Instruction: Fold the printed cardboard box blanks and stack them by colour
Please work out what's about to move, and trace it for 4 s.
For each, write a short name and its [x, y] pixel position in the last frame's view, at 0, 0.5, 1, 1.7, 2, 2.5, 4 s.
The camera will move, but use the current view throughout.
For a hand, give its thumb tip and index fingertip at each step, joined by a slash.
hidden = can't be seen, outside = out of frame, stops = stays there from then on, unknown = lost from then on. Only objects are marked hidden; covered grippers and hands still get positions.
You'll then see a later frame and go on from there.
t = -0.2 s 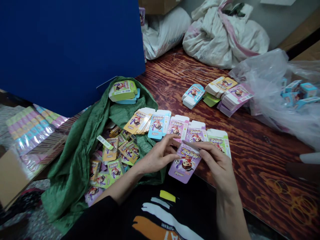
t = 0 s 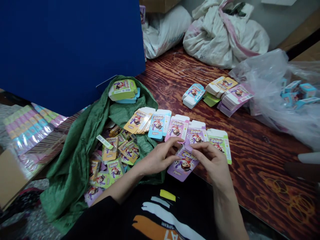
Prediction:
purple printed cardboard box: [183, 163] [181, 168] [147, 163] [125, 149] stops
pink printed cardboard box: [177, 129] [177, 129] [177, 129] [178, 140] [174, 155] [174, 158] [175, 166]
left hand: [182, 159]/[184, 143] [179, 163]/[184, 143] [144, 154]/[150, 144] [178, 161]/[181, 135] [185, 170]/[181, 161] [172, 145]/[179, 151] [174, 159]/[179, 144]
right hand: [192, 149]/[192, 149] [193, 158]/[188, 154] [188, 148]/[184, 145] [186, 137]/[185, 138] [188, 148]/[185, 157] [189, 146]/[185, 144] [187, 153]/[183, 153]

